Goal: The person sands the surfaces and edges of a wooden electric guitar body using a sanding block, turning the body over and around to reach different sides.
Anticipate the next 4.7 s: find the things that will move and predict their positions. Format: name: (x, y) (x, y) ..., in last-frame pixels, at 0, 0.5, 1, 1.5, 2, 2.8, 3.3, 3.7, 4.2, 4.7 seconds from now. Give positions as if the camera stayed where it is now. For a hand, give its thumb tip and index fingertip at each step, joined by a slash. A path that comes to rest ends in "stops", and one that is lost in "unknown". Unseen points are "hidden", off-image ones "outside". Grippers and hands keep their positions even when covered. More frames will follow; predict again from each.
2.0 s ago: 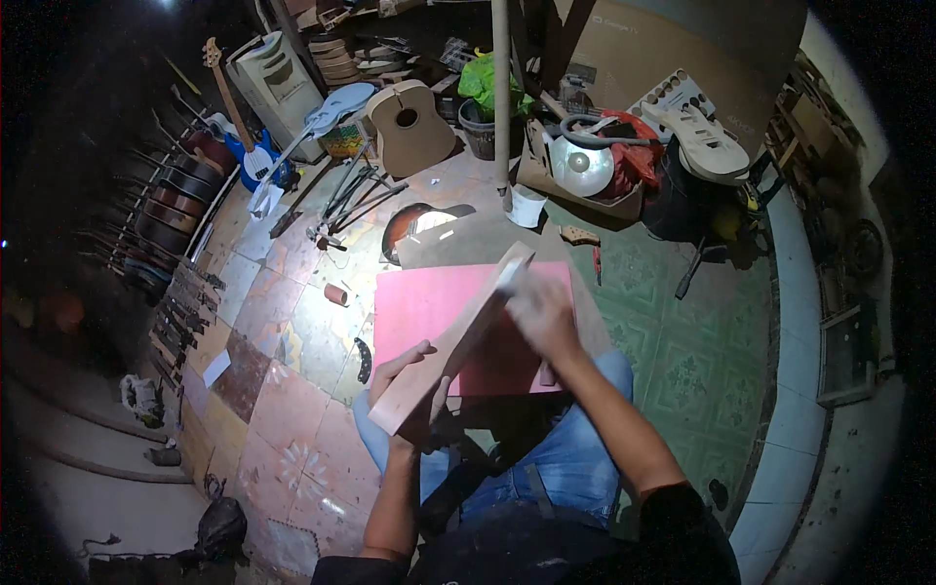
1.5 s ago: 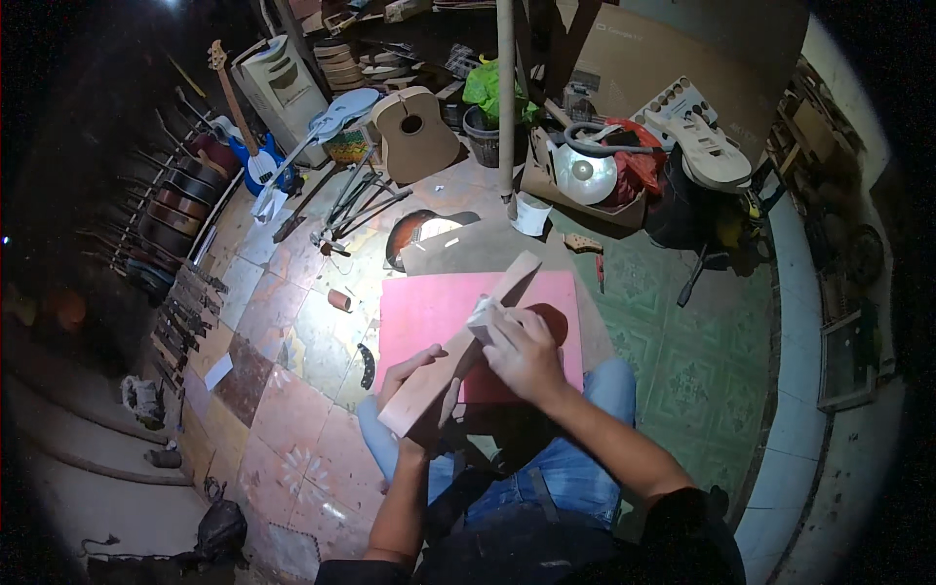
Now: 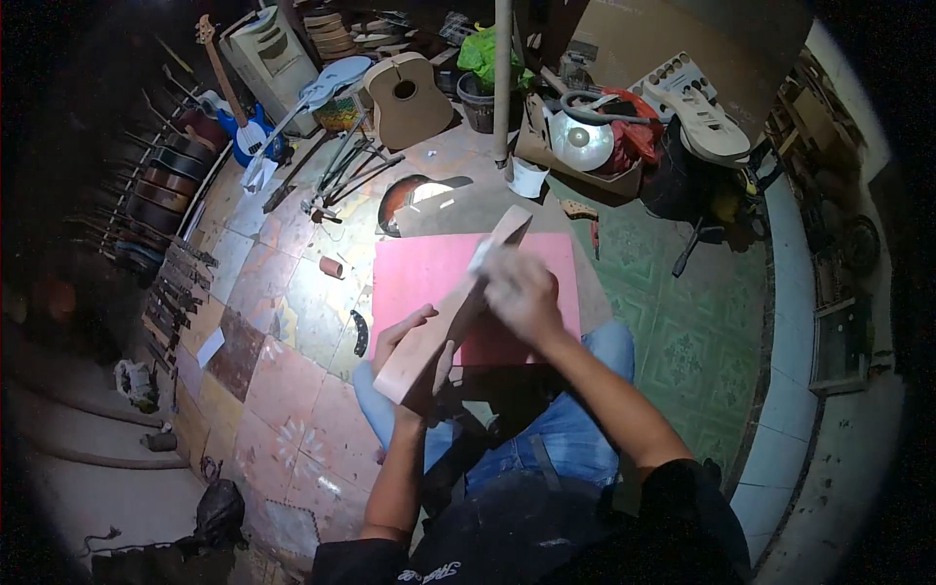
wooden electric guitar body: (453, 313) (454, 313) (466, 313) (463, 326) (468, 295) (449, 323) (464, 325) (467, 318) (471, 328) (484, 320)
white sanding block: (484, 259) (482, 254) (488, 280) (460, 314) (451, 323) (463, 294) (480, 291) (515, 240) (501, 287) (539, 237)
left hand: (453, 343)/(422, 313) (453, 341)/(421, 311) (471, 334)/(442, 307) (471, 351)/(426, 317) (462, 341)/(422, 312) (460, 340)/(429, 313) (466, 347)/(437, 322) (467, 351)/(437, 326) (478, 360)/(450, 336) (482, 362)/(455, 340)
right hand: (504, 277)/(504, 253) (496, 278)/(494, 254) (497, 313)/(501, 276) (479, 340)/(477, 296) (467, 353)/(473, 307) (478, 337)/(480, 296) (488, 336)/(486, 294) (516, 272)/(513, 243) (518, 299)/(508, 268) (533, 272)/(521, 249)

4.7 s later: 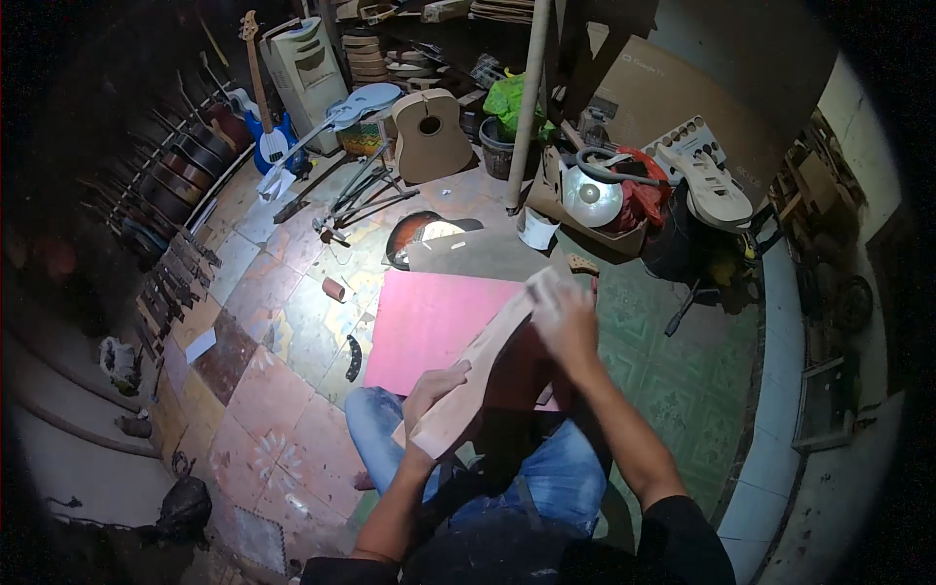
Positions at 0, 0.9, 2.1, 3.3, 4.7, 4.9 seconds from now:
wooden electric guitar body: (484, 363) (496, 359) (486, 358) (477, 355) (463, 353) (460, 359)
white sanding block: (541, 290) (558, 286) (548, 286) (518, 308) (481, 316) (479, 327)
left hand: (478, 402)/(455, 378) (483, 403)/(464, 377) (461, 407)/(445, 382) (465, 409)/(444, 382) (467, 383)/(435, 346) (464, 386)/(427, 352)
right hand: (532, 322)/(523, 299) (543, 311)/(538, 294) (540, 312)/(535, 299) (531, 320)/(525, 296) (490, 344)/(500, 313) (477, 363)/(485, 329)

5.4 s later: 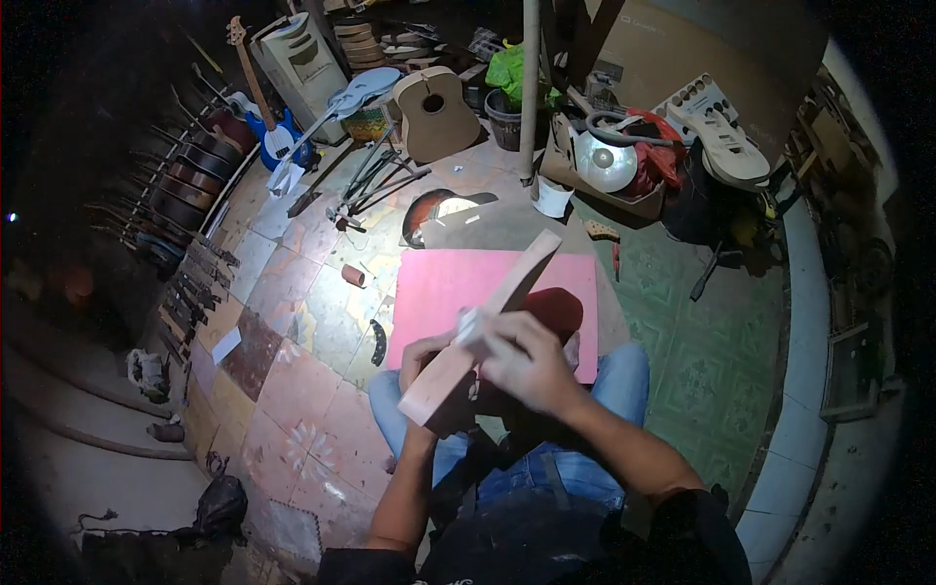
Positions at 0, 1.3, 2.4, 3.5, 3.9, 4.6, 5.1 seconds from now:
wooden electric guitar body: (477, 333) (486, 322) (482, 287) (471, 321) (469, 324) (486, 319) (488, 311)
white sanding block: (472, 331) (545, 240) (453, 306) (524, 252) (488, 290) (551, 242) (577, 222)
left hand: (474, 367)/(440, 339) (481, 349)/(445, 315) (444, 343)/(415, 308) (461, 355)/(423, 317) (465, 354)/(430, 320) (478, 355)/(440, 319) (450, 341)/(425, 304)
right hand: (493, 359)/(487, 321) (544, 270)/(545, 247) (468, 322)/(479, 287) (506, 291)/(513, 268) (510, 301)/(507, 272) (542, 274)/(550, 258) (576, 235)/(588, 213)

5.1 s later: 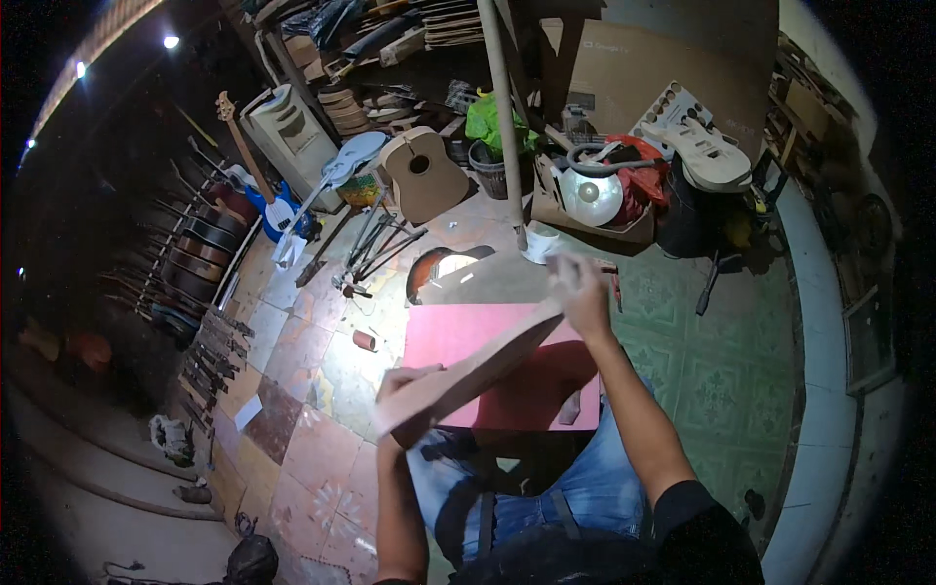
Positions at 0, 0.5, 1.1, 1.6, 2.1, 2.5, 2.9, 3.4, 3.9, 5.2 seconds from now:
wooden electric guitar body: (480, 369) (466, 350) (460, 344) (461, 341) (451, 347) (453, 356) (483, 346) (494, 357) (512, 359) (500, 345)
white sanding block: (560, 268) (525, 283) (518, 279) (512, 280) (507, 280) (520, 272) (461, 348) (496, 329) (508, 310) (505, 318)
left hand: (446, 401)/(421, 368) (441, 328)/(416, 331) (439, 328)/(389, 335) (459, 324)/(383, 352) (385, 333)/(332, 335) (391, 358)/(360, 331) (477, 380)/(421, 335) (509, 356)/(476, 324) (503, 348)/(481, 315) (496, 359)/(475, 318)
right hand: (560, 280)/(569, 257) (525, 304)/(534, 274) (519, 300)/(528, 270) (513, 304)/(523, 271) (512, 304)/(516, 273) (512, 300)/(518, 275) (475, 372)/(484, 329) (502, 370)/(508, 327) (515, 364)/(518, 317) (506, 374)/(517, 336)

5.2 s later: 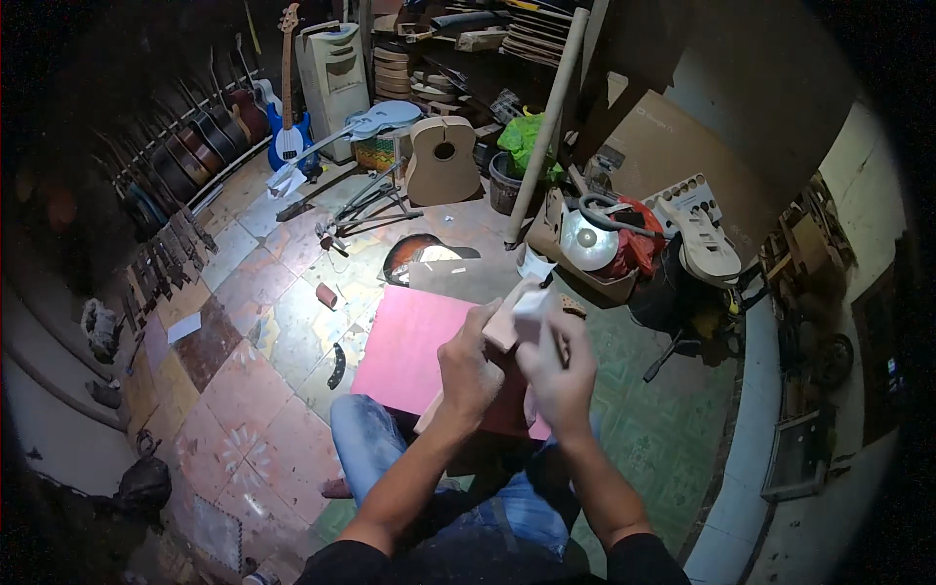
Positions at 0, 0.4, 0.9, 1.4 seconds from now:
wooden electric guitar body: (507, 336) (503, 315) (499, 330) (499, 363)
white sanding block: (532, 312) (501, 341) (509, 317) (506, 341)
left hand: (497, 348)/(496, 304) (494, 341)/(486, 301) (505, 345)/(490, 312) (507, 370)/(489, 340)
right hand: (516, 361)/(538, 330) (493, 370)/(525, 335) (515, 360)/(528, 318) (523, 369)/(531, 330)

